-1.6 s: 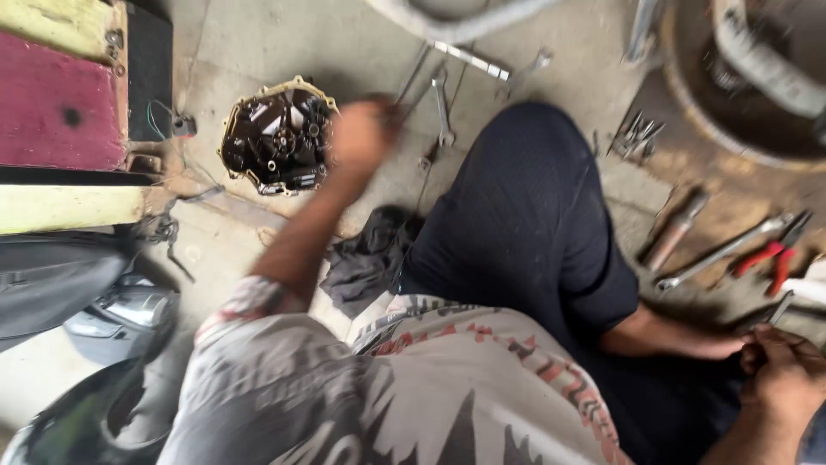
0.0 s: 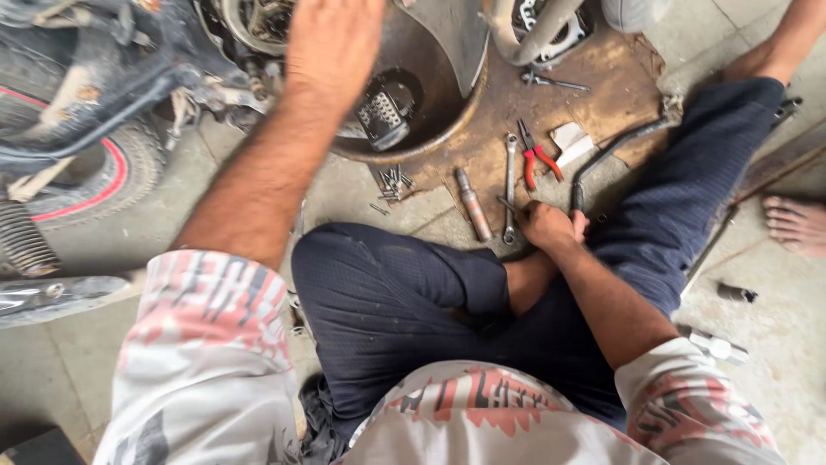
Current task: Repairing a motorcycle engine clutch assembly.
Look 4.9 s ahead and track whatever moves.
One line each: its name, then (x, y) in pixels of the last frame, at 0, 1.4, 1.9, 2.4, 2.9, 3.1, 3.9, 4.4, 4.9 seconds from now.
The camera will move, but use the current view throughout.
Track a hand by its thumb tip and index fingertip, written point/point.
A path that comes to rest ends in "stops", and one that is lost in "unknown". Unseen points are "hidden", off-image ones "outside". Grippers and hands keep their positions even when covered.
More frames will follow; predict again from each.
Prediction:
left hand: (368, 27)/(370, 10) (342, 40)/outside (338, 43)/outside (329, 38)/outside (326, 38)/outside (325, 39)/outside (327, 38)/outside (307, 41)/outside (327, 42)/outside
right hand: (517, 212)/(529, 213) (438, 111)/(451, 96) outside outside outside stops

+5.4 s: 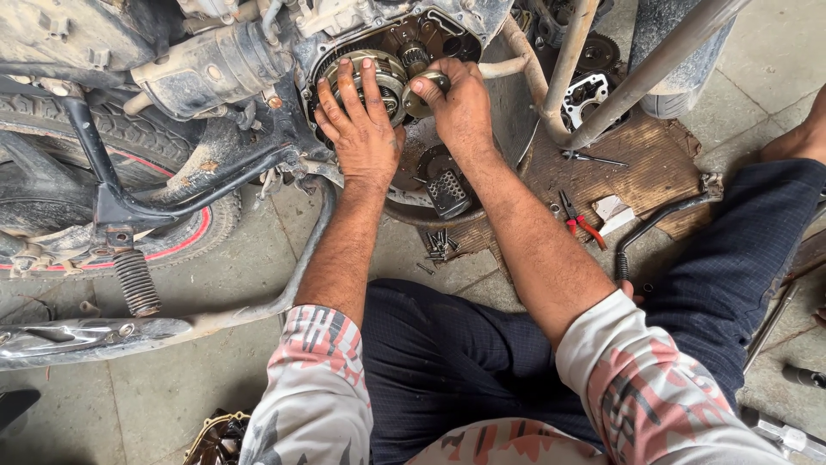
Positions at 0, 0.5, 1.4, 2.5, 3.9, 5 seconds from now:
round metal rotor cover: (426, 90) (425, 92) (427, 96) (508, 163) (653, 211) (756, 190)
left hand: (397, 123)/(366, 65) (400, 125)/(364, 66) (371, 127)/(363, 64) (430, 258)/(396, 231) (436, 265)/(411, 236) (429, 264)/(404, 235)
right hand: (410, 86)/(429, 72) (411, 84)/(430, 73) (418, 124)/(443, 62) (505, 170)/(507, 146) (702, 205)/(633, 181) (798, 209)/(752, 167)

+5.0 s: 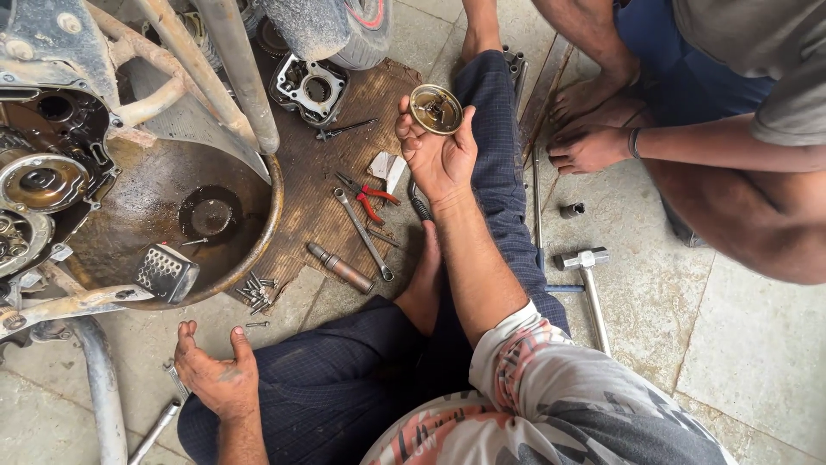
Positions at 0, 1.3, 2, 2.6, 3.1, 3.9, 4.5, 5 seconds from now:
round metal rotor cover: (435, 110) (236, 410) outside outside hidden hidden hidden hidden
left hand: (238, 329)/(183, 325) (283, 405)/(186, 369) outside outside outside outside (314, 307)/(309, 297) (315, 313)/(308, 303)
right hand: (474, 107)/(426, 90) (264, 371)/(230, 370) (346, 278)/(336, 283) (440, 191)/(429, 197) (413, 200)/(404, 205) (447, 167)/(422, 187) (428, 201)/(425, 209) (524, 151)/(521, 144)

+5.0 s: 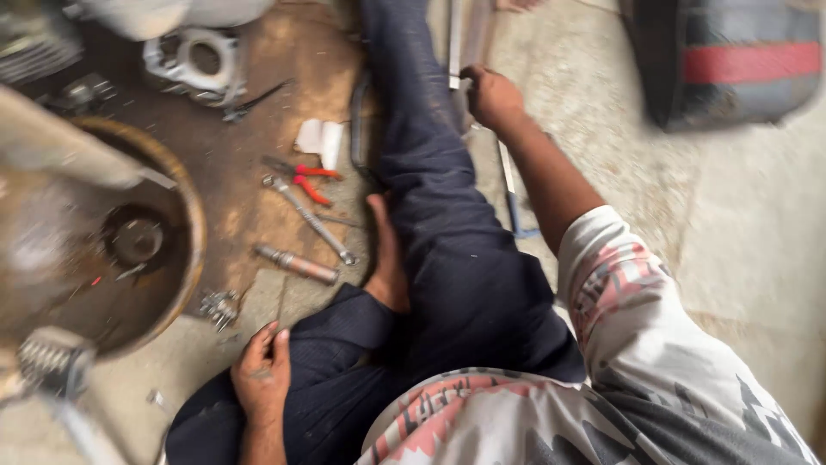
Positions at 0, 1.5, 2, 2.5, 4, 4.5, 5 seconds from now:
left hand: (281, 332)/(271, 323) (95, 278)/(53, 273) (80, 274)/(39, 270) outside outside outside (232, 350)/(209, 342)

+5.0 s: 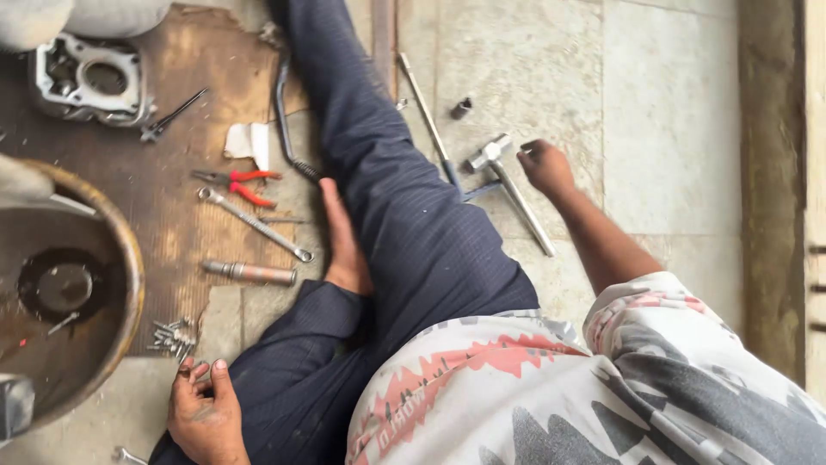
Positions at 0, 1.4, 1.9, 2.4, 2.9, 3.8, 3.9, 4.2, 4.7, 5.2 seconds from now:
long steel socket extension bar: hidden hidden hidden hidden outside (179, 408) (183, 414) (184, 420) (193, 394) outside
dark pronged socket: (462, 108) (462, 108) (462, 108) (462, 108) (462, 108) (462, 108) (462, 108) (462, 108) (398, 130) (265, 300)
left hand: (214, 364)/(187, 363) (87, 428)/(42, 420) unknown
right hand: (519, 151)/(524, 145) (428, 100)/(439, 95) (274, 189)/(269, 170) (265, 171)/(261, 151) (277, 158)/(275, 148) (507, 73)/(503, 68) (513, 81)/(510, 77) (462, 95)/(476, 78) (400, 124)/(396, 117) (269, 300)/(237, 311)

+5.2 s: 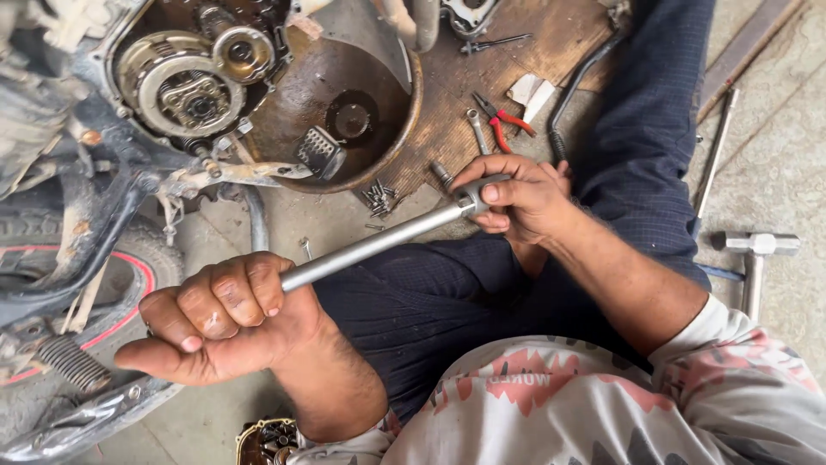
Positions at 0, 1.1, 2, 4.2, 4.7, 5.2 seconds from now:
long steel socket extension bar: (355, 253) (484, 232) (523, 235) (507, 201) stops
dark pronged socket: (485, 192) (434, 187) (454, 204) (463, 152) stops
steel socket wrench handle: (278, 344) (278, 344) (271, 329) hidden (343, 338) hidden
left hand: (110, 360)/(199, 340) (498, 272)/(480, 272) (291, 347)/(276, 349) unknown
right hand: (491, 193)/(462, 186) (488, 165)/(479, 177) (522, 239)/(510, 235) (534, 255)/(545, 232) (466, 354)/(461, 335) (552, 207)/(554, 196)

